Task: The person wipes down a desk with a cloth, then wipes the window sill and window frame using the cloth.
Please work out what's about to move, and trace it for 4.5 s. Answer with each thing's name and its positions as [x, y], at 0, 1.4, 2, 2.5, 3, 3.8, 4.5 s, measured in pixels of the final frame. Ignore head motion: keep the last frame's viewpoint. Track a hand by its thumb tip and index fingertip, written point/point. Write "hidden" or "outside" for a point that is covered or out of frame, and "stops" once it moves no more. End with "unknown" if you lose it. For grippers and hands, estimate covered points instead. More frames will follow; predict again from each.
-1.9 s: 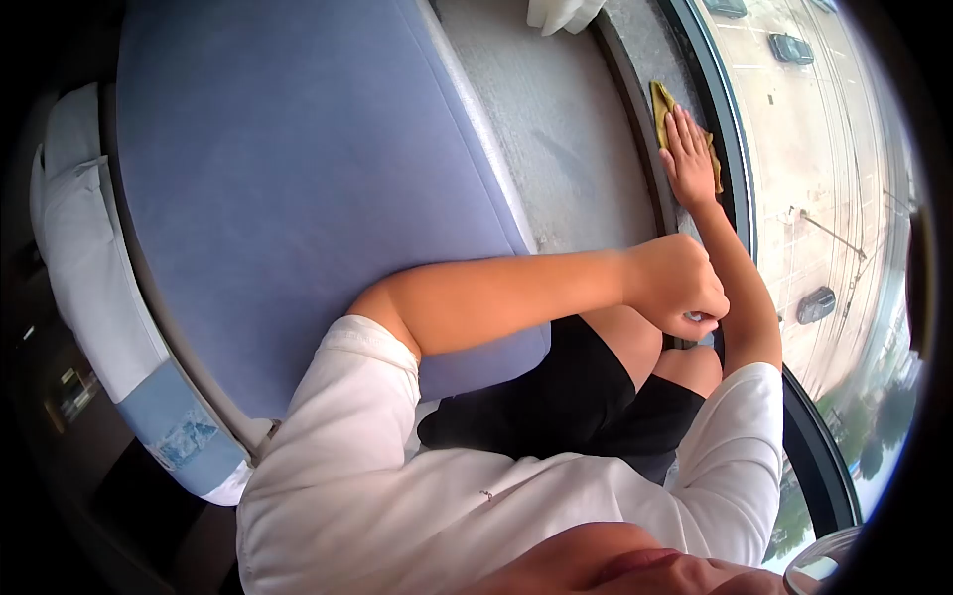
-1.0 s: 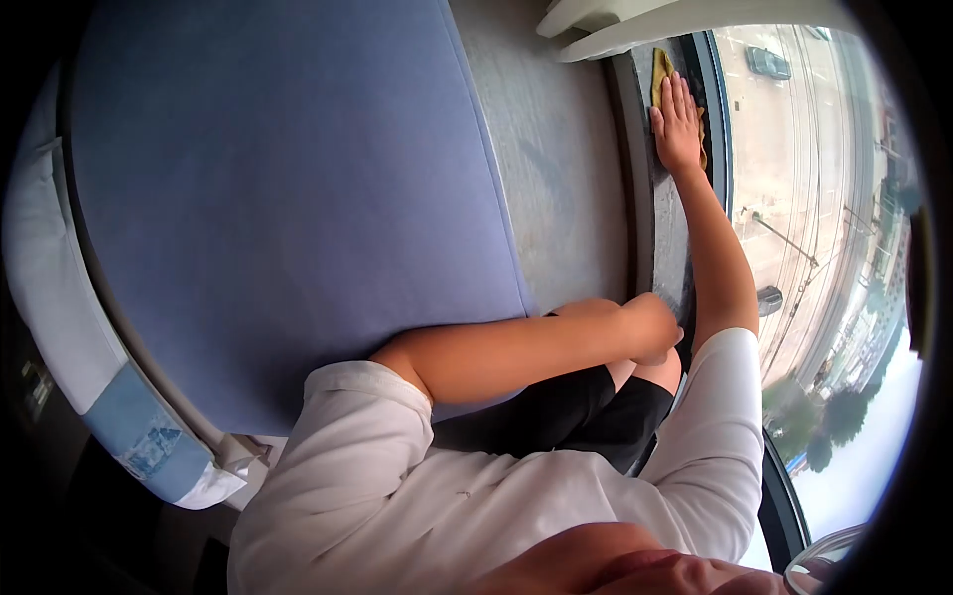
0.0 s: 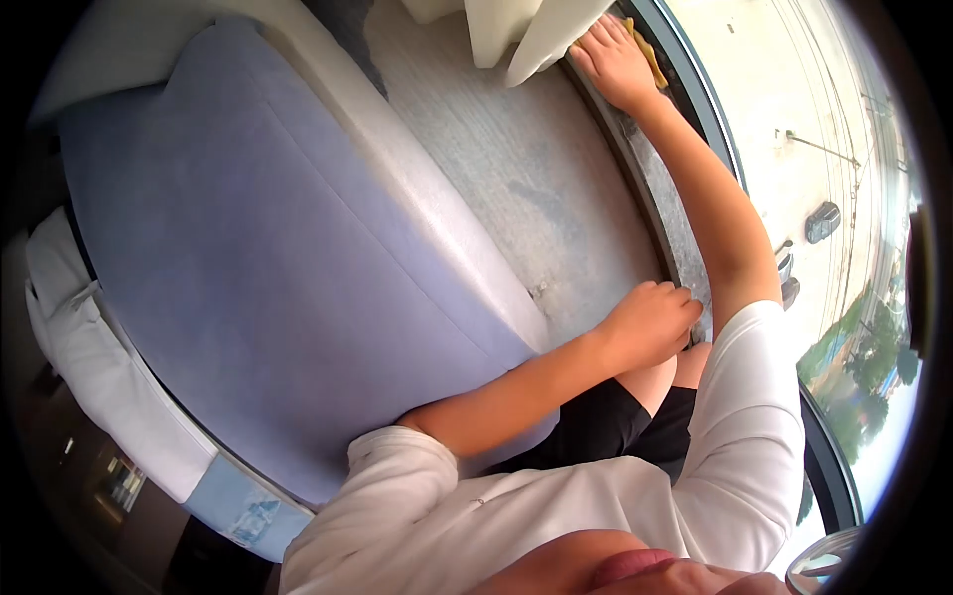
yellow cloth: [640, 52] [716, 383] [713, 399] [713, 444] [710, 450] [712, 451] [714, 427]
left hand: [683, 328]/[686, 322] [667, 289]/[692, 253] [654, 285]/[687, 248] [646, 270]/[678, 236] [696, 377]/[717, 374] [692, 371]/[714, 372] [691, 370]/[714, 373]
right hand: [577, 50]/[573, 14] [704, 391]/[716, 377] [706, 398]/[721, 393] [711, 438]/[720, 436] [713, 442]/[719, 443] [710, 444]/[718, 443] [712, 416]/[723, 418]

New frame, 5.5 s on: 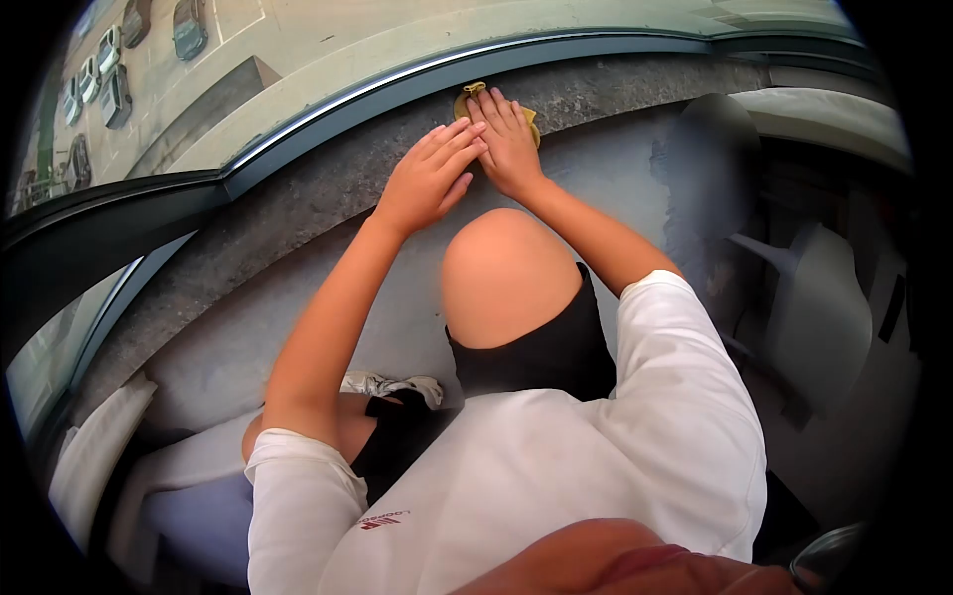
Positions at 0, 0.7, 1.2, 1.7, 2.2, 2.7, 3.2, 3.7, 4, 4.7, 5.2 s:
yellow cloth: [493, 115] [696, 81] [669, 77] [716, 77] [690, 82] [695, 76] [688, 75] [615, 91] [559, 101] [496, 117] [522, 124]
left hand: [468, 176]/[486, 145] [578, 128]/[594, 93] [574, 125]/[592, 94] unknown
right hand: [472, 137]/[474, 100] [689, 69]/[698, 63] [662, 80]/[667, 62] [710, 62]/[711, 60] [683, 81]/[688, 67] [685, 76]/[691, 62] [678, 74]/[684, 61] [634, 83]/[619, 71] [601, 71]/[562, 59] [549, 81]/[503, 84] [557, 77]/[541, 69]

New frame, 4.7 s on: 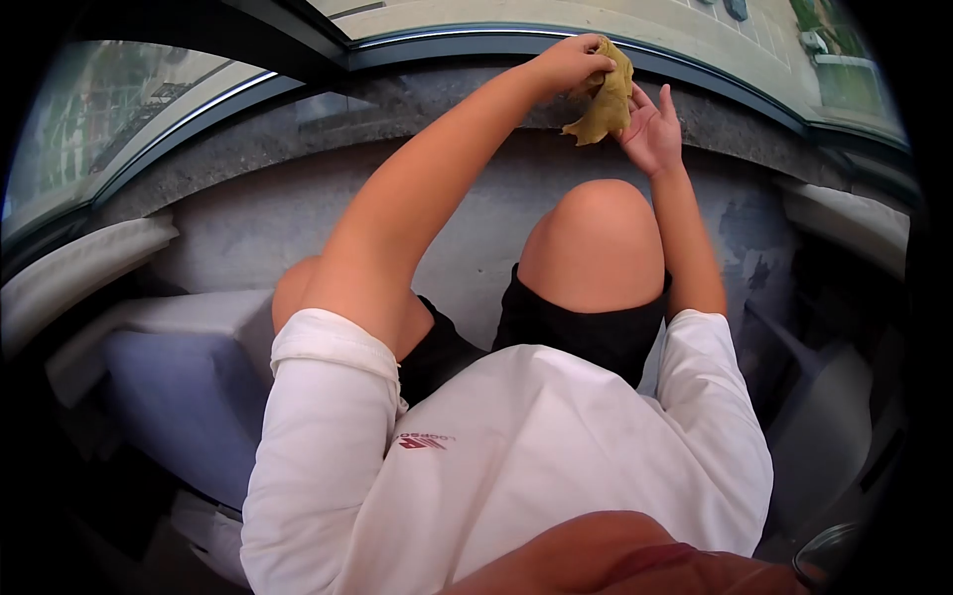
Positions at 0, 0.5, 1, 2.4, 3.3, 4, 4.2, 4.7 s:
yellow cloth: [605, 95] [623, 114] [631, 109] [635, 112] [643, 108] [649, 94] [649, 101] [634, 93]
left hand: [617, 66]/[615, 61] [613, 86]/[615, 91] [605, 91]/[611, 94] [629, 82]/[628, 66] [622, 80]/[633, 64] [659, 78]/[692, 76] [668, 83]/[698, 80] [621, 80]/[644, 71]
right hand: [658, 84]/[619, 73] [665, 86]/[653, 76] [662, 107]/[652, 88] [668, 119]/[668, 104] [693, 127]/[683, 131] [652, 109]/[656, 93] [647, 117]/[650, 98] [654, 111]/[656, 106]

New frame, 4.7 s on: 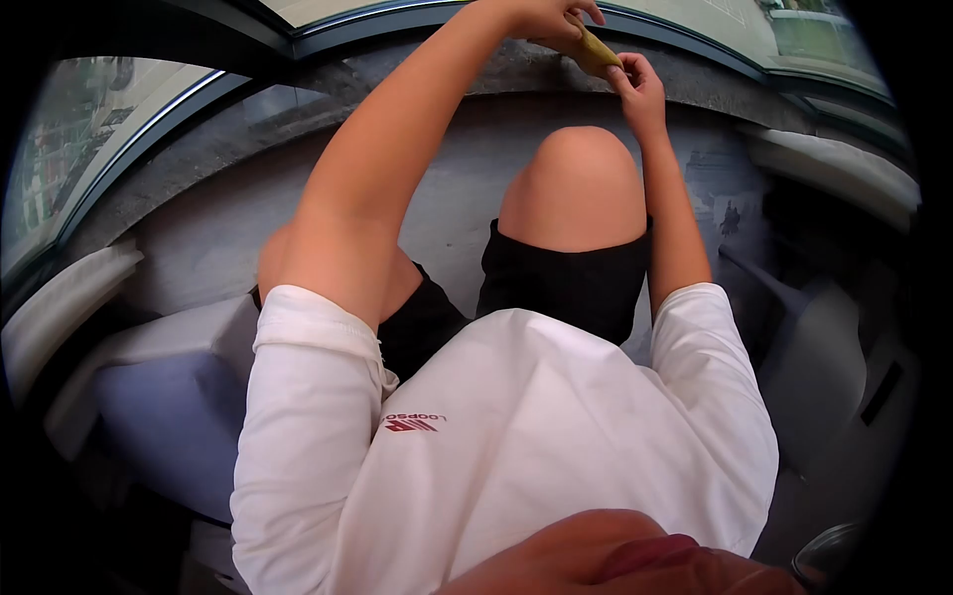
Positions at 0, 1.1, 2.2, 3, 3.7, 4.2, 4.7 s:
yellow cloth: [587, 49] [569, 77] [669, 83] [758, 106] [784, 113] stops
left hand: [573, 37]/[595, 27] [529, 50]/[533, 44] [575, 64]/[587, 56] [722, 108]/[734, 98] [717, 101]/[730, 99] stops
right hand: [608, 65]/[610, 60] [605, 90]/[602, 86] [638, 75]/[638, 49] [760, 110]/[766, 100] [785, 111]/[794, 116] stops

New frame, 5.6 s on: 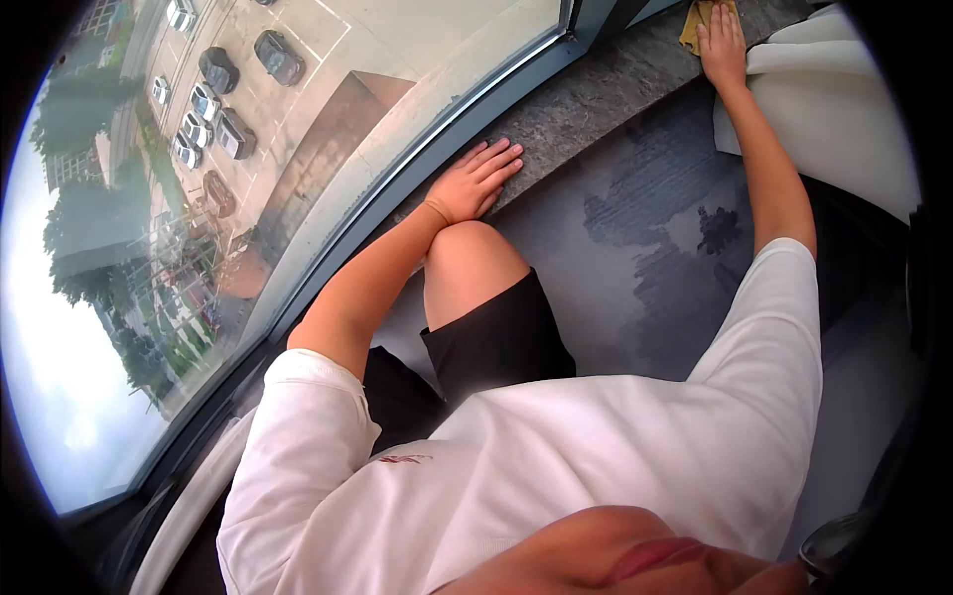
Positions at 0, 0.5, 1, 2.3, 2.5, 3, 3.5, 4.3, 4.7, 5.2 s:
yellow cloth: [706, 27] [668, 47] [617, 71] [516, 81] [438, 153] [334, 262] [493, 117] [318, 291] [290, 326] [280, 347]
left hand: [497, 188]/[522, 162] [498, 189]/[517, 164] [502, 195]/[512, 173] [317, 345]/[320, 335] [322, 340]/[325, 335] [313, 332]/[315, 330] [310, 332]/[309, 322] [320, 344]/[320, 343] [330, 364]/[329, 361] [307, 410]/[306, 406]
right hand: [697, 23]/[717, 4] [656, 49]/[677, 25] [607, 77]/[627, 49] [508, 91]/[520, 75] [433, 158]/[440, 143] [341, 265]/[335, 261] [486, 119]/[490, 106] [329, 292]/[318, 293] [298, 323]/[289, 324] [286, 345]/[280, 347]

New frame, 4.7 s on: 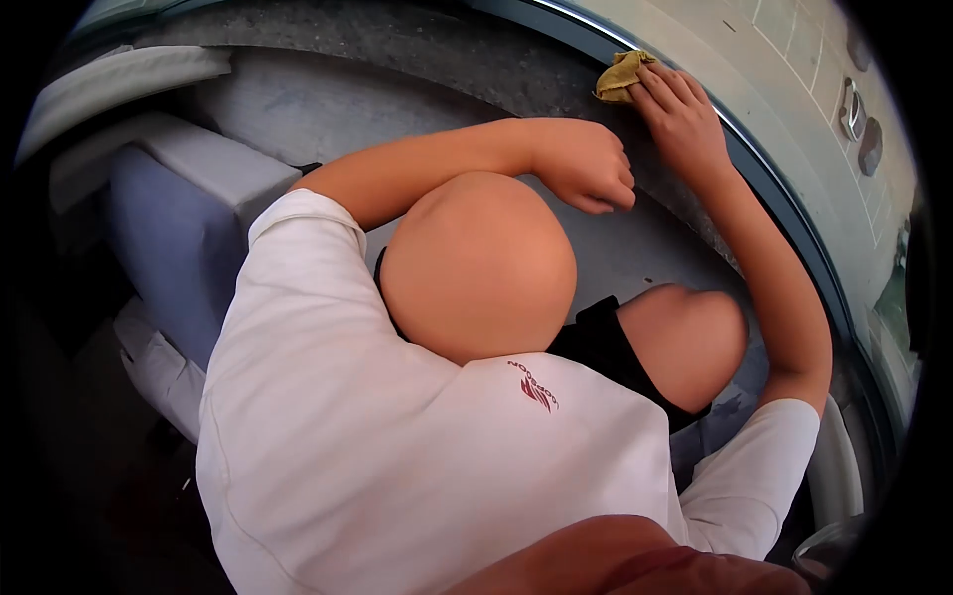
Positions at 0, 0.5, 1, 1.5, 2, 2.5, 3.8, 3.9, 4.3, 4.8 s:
yellow cloth: [624, 77] [573, 58] [338, 76] outside outside [188, 18] outside [304, 0] [275, 3] [245, 7]
left hand: [606, 204]/[620, 207] [329, 147]/[335, 138] [215, 105]/[223, 106] [177, 126]/[192, 107] [180, 118]/[193, 104] [178, 116]/[190, 113] [183, 138]/[184, 131] [185, 134]/[186, 128] [183, 127]/[188, 121] [191, 125]/[195, 106]
right hand: [650, 106]/[636, 78] [597, 79]/[587, 62] [355, 66]/[328, 55] outside outside [198, 12]/[186, 18] outside/[333, 1] outside [198, 9]/[200, 11] [250, 2]/[244, 4]

